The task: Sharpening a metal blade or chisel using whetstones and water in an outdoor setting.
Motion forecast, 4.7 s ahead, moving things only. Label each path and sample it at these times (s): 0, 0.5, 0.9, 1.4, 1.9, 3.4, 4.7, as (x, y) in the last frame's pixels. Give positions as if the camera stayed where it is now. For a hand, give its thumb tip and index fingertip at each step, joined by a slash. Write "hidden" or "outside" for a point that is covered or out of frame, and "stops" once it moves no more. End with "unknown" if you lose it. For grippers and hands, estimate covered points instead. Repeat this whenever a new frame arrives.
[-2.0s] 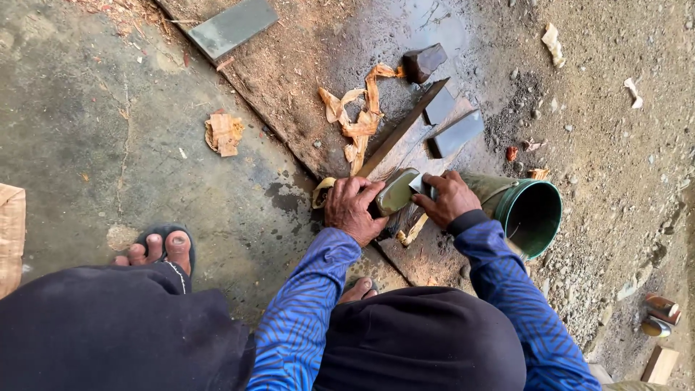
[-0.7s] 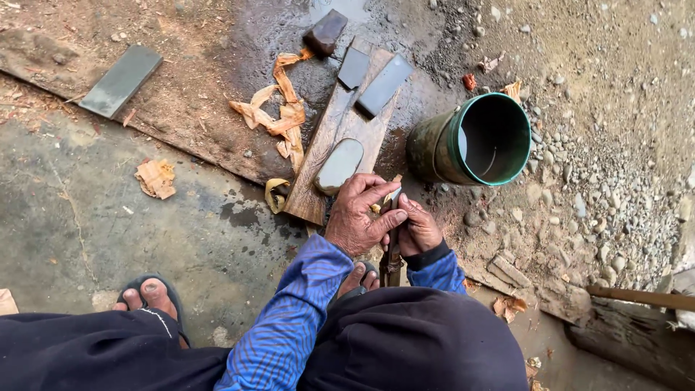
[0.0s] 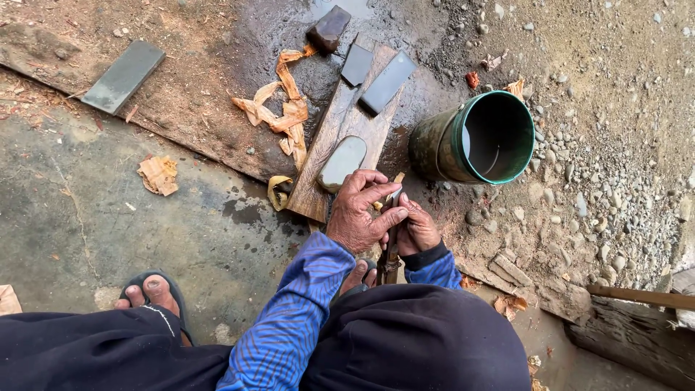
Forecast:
wide steel chisel with wooden handle: (391, 235) (388, 232) (389, 191) (385, 179) (379, 201) (383, 195) (398, 177)
left hand: (404, 215)/(397, 186) (401, 211)/(393, 182) (354, 187)/(321, 148) (345, 184)/(319, 158) (346, 186)/(322, 157) (346, 190)/(323, 161) (388, 193)/(383, 190)
right hand: (408, 195)/(388, 207) (407, 191)/(389, 198) (382, 154)/(386, 166) (372, 153)/(374, 166) (371, 157)/(376, 169) (368, 162)/(374, 173) (387, 131)/(377, 140)

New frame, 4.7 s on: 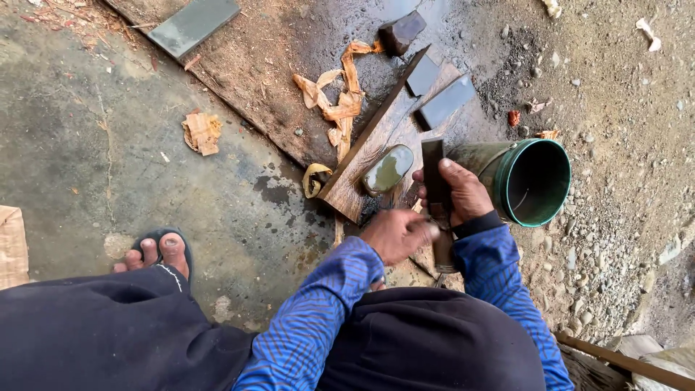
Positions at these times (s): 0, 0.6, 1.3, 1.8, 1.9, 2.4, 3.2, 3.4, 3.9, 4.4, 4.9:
wide steel chisel with wooden handle: (439, 209) (469, 165) (438, 241) (435, 242) (434, 241) (430, 240) (426, 245) (424, 244) (421, 242) (419, 241) (416, 240)
left hand: (433, 226)/(424, 219) (371, 174)/(366, 169) (428, 185)/(419, 154) (443, 201)/(443, 183) (443, 201)/(444, 183) (441, 200)/(441, 183) (433, 206)/(450, 195) (433, 205)/(450, 191) (433, 199)/(446, 189) (431, 200)/(439, 180) (429, 199)/(434, 184)
right hand: (444, 162)/(428, 165) (419, 172)/(422, 157) (459, 201)/(430, 202) (459, 203)/(432, 208) (459, 203)/(431, 208) (456, 203)/(428, 208) (454, 208)/(423, 210) (451, 207)/(421, 211) (447, 206)/(418, 208) (445, 203)/(414, 209) (443, 202)/(412, 205)

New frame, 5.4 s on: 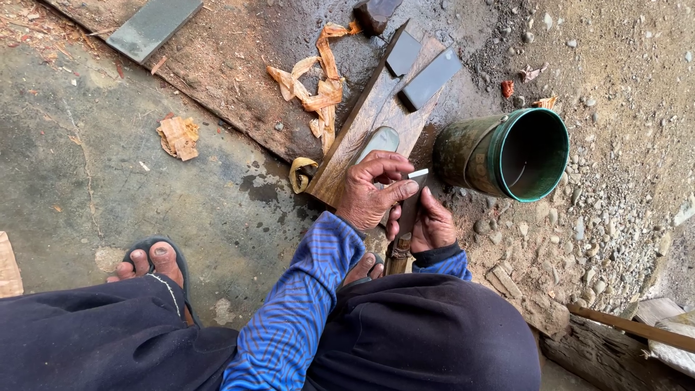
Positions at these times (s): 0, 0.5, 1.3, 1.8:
wide steel chisel with wooden handle: (404, 231) (422, 184) (420, 180) (431, 215)
left hand: (414, 189)/(409, 167) (356, 159)/(350, 155) (356, 157)/(351, 155) (331, 144)/(332, 150)
right hand: (428, 189)/(399, 194) (409, 147)/(417, 154) (405, 147)/(410, 156) (456, 166)/(441, 177)

